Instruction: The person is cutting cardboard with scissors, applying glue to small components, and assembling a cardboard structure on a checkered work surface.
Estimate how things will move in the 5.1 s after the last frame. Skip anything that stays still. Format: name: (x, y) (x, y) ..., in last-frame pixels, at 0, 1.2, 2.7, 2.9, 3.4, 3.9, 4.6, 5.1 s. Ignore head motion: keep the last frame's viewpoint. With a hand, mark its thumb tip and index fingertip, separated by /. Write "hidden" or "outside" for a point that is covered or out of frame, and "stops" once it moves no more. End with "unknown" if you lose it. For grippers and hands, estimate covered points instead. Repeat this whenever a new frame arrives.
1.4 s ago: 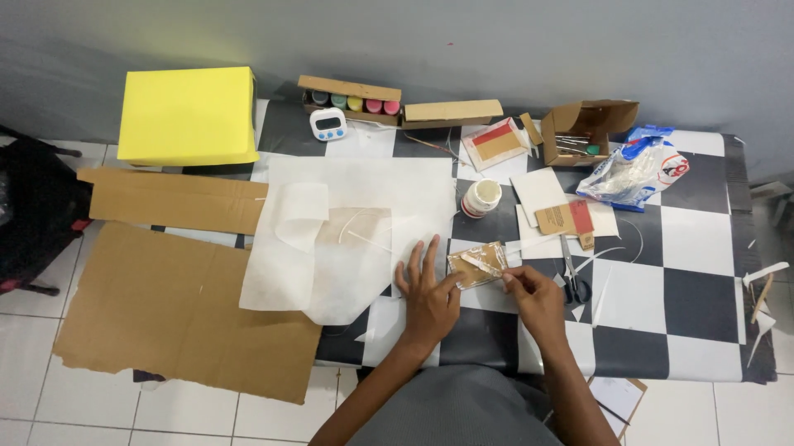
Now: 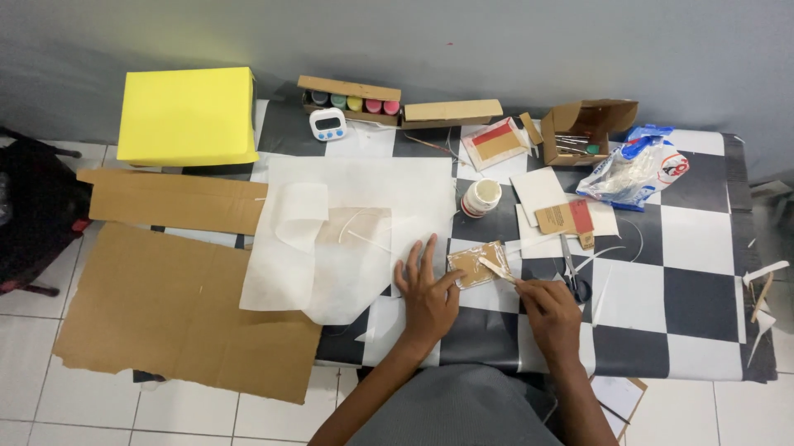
wooden glue spreader stick: (499, 270) (517, 282) (501, 287) (512, 278) (503, 264) (503, 279) (479, 277) (491, 286)
right hand: (519, 291)/(519, 284) (537, 301)/(534, 296) (519, 304)/(517, 311) (526, 297)/(523, 305) (517, 285)/(513, 285) (519, 294)/(517, 296) (494, 295)/(493, 298) (510, 303)/(509, 306)

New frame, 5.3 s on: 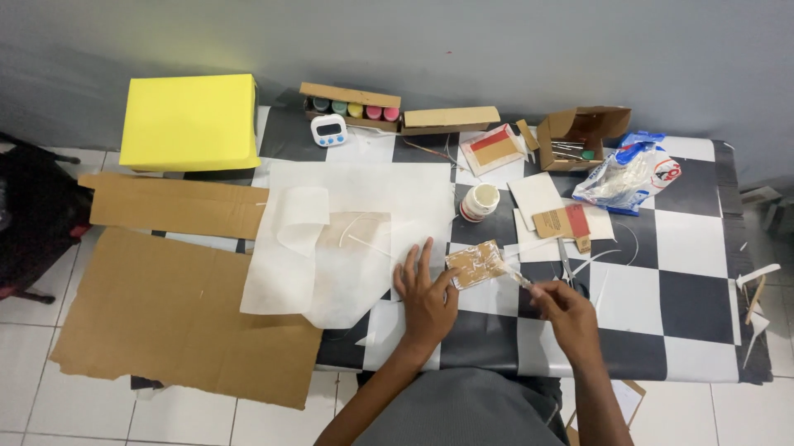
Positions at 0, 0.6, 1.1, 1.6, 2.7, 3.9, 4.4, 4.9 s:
small brown cardboard rectangle: (475, 264) (477, 262) (499, 249) stops
wooden glue spreader stick: (515, 275) (495, 192) (483, 197) stops
narrow white paper strip: (301, 219) (301, 219) (301, 219) (301, 219) (301, 219) (464, 292) (470, 280) (477, 252)
left hand: (447, 283)/(459, 271) (450, 284)/(459, 275) (418, 280)/(431, 263) (415, 273)/(401, 247) (407, 261)/(398, 242) (471, 271)/(467, 268) (454, 273)/(454, 264) (453, 243)/(449, 244)
right hand: (534, 291)/(530, 291) (503, 192)/(501, 183) (512, 254)/(513, 239) (557, 258)/(561, 244) (564, 278)/(569, 262) (511, 284)/(528, 250) (511, 279)/(513, 275) (517, 237)/(518, 238)

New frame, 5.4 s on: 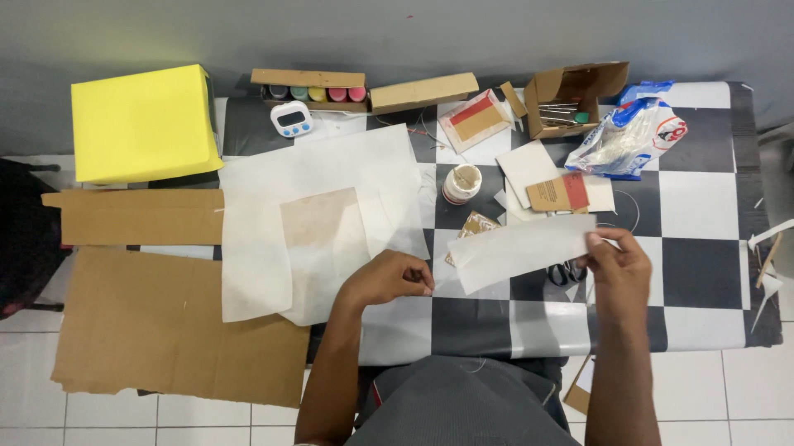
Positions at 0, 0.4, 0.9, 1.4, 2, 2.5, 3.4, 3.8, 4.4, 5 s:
narrow white paper strip: (521, 249) (539, 244) (465, 275) (468, 265) (464, 265) (462, 266) (465, 267) (466, 272) (462, 267) (458, 269)
left hand: (427, 294)/(431, 289) (508, 284)/(513, 260) (454, 244)/(448, 241) (439, 297)/(439, 295) (440, 301)/(439, 302) (440, 302)/(438, 304) (461, 248)/(474, 238) (468, 255)/(474, 244) (435, 264)/(438, 246) (432, 266)/(430, 259)
right hand: (594, 240)/(592, 232) (606, 273)/(610, 274) (488, 304)/(488, 293) (499, 222)/(499, 216) (490, 219)/(490, 214) (490, 220)/(490, 216) (489, 220)/(491, 216) (481, 236)/(478, 229) (477, 249)/(474, 238) (448, 266)/(453, 241)

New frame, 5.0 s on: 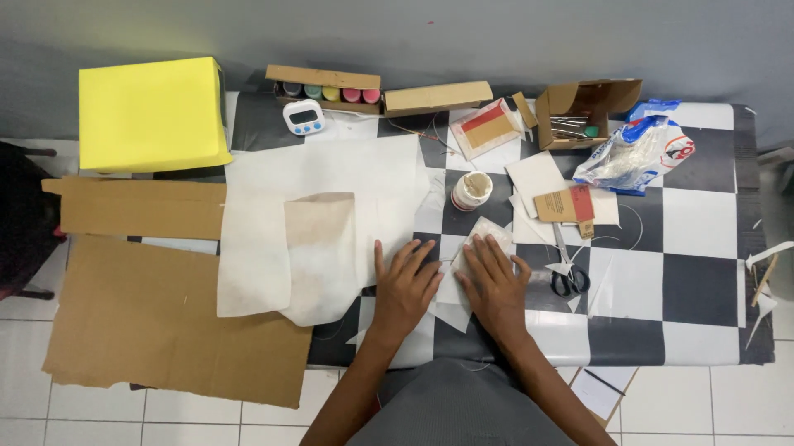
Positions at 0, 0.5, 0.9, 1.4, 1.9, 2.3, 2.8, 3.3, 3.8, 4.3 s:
small brown cardboard rectangle: (484, 251) (485, 253) (485, 255) (499, 260) (525, 244) (529, 235) (544, 220) (510, 217) (496, 218) (486, 226)
narrow white paper strip: (466, 275) (468, 276) (478, 275) (485, 282) (508, 270) (514, 260) (533, 246) (500, 251) (490, 247) (481, 254)
left hand: (442, 271)/(440, 265) (430, 257)/(430, 246) (466, 270)/(460, 260) (471, 271)/(467, 267) (438, 245)/(449, 232) (495, 272)/(491, 266) (428, 243)/(429, 212) (483, 242)/(483, 251) (474, 249)/(479, 248) (473, 242)/(473, 249)
right hand: (457, 272)/(463, 248) (461, 276)/(467, 249) (483, 288)/(504, 263) (500, 283)/(528, 258) (512, 268)/(521, 254) (517, 263)/(528, 245) (533, 251)/(548, 229) (512, 260)/(519, 226) (503, 265)/(511, 229) (495, 275)/(502, 232)

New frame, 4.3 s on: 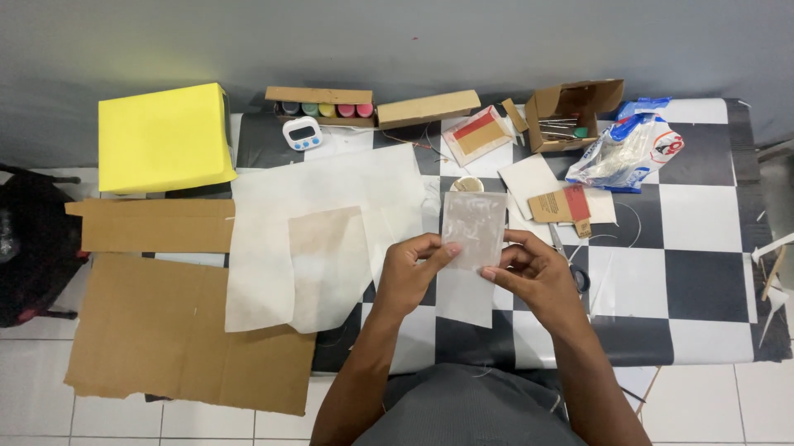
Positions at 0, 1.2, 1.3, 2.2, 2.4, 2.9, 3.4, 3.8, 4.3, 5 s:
small brown cardboard rectangle: (474, 230) (469, 252) (466, 254) (474, 255) (476, 258) (476, 258) (476, 258) (473, 271) (466, 280) (470, 254)
narrow white paper strip: (471, 258) (467, 278) (464, 282) (483, 280) (484, 282) (479, 283) (484, 286) (489, 292) (485, 289) (496, 242)
black-handled scissors: (567, 264) (567, 264) (567, 264) (567, 264) (567, 264) (567, 264) (567, 264) (563, 272) (556, 287) (526, 262)
left hand: (460, 246)/(462, 252) (461, 243)/(459, 257) (456, 240)/(452, 257) (449, 251)/(451, 226) (477, 273)/(484, 249) (476, 274)/(479, 242) (476, 276)/(474, 242) (473, 277)/(455, 226) (456, 258)/(459, 255) (448, 246)/(440, 229)
right hand: (487, 278)/(492, 236) (474, 286)/(476, 253) (471, 289)/(471, 257) (488, 284)/(506, 250) (491, 279)/(498, 251) (495, 293)/(479, 269) (499, 302)/(494, 292) (558, 291)/(577, 278) (563, 309)/(556, 289) (493, 261)/(510, 253)

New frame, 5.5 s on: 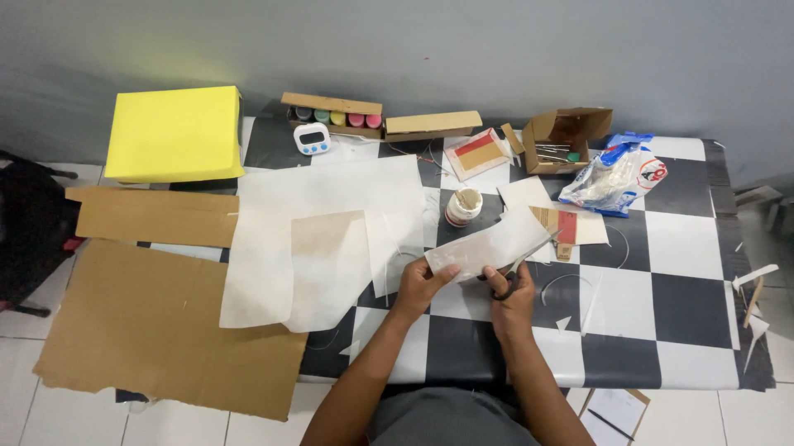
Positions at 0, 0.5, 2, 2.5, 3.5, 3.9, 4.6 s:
small brown cardboard rectangle: (460, 258) (466, 256) (450, 239) (449, 240) (452, 246) (455, 246) (459, 249)
narrow white paper strip: (489, 245) (494, 246) (479, 234) (479, 233) (476, 240) (469, 243) (461, 249)
black-handled scissors: (517, 264) (521, 267) (493, 284) (491, 279) (493, 279) stops
left hand: (460, 264)/(455, 263) (483, 287)/(474, 255) (460, 256)/(462, 256) (460, 255)/(462, 255) (463, 259)/(461, 245) (465, 261)/(462, 244) (467, 264)/(467, 251)
right hand: (481, 263)/(499, 253) (492, 267)/(504, 249) (480, 313)/(481, 289) (479, 309)/(478, 287) (478, 308)/(480, 287) (476, 301)/(478, 284) (479, 298)/(485, 282)

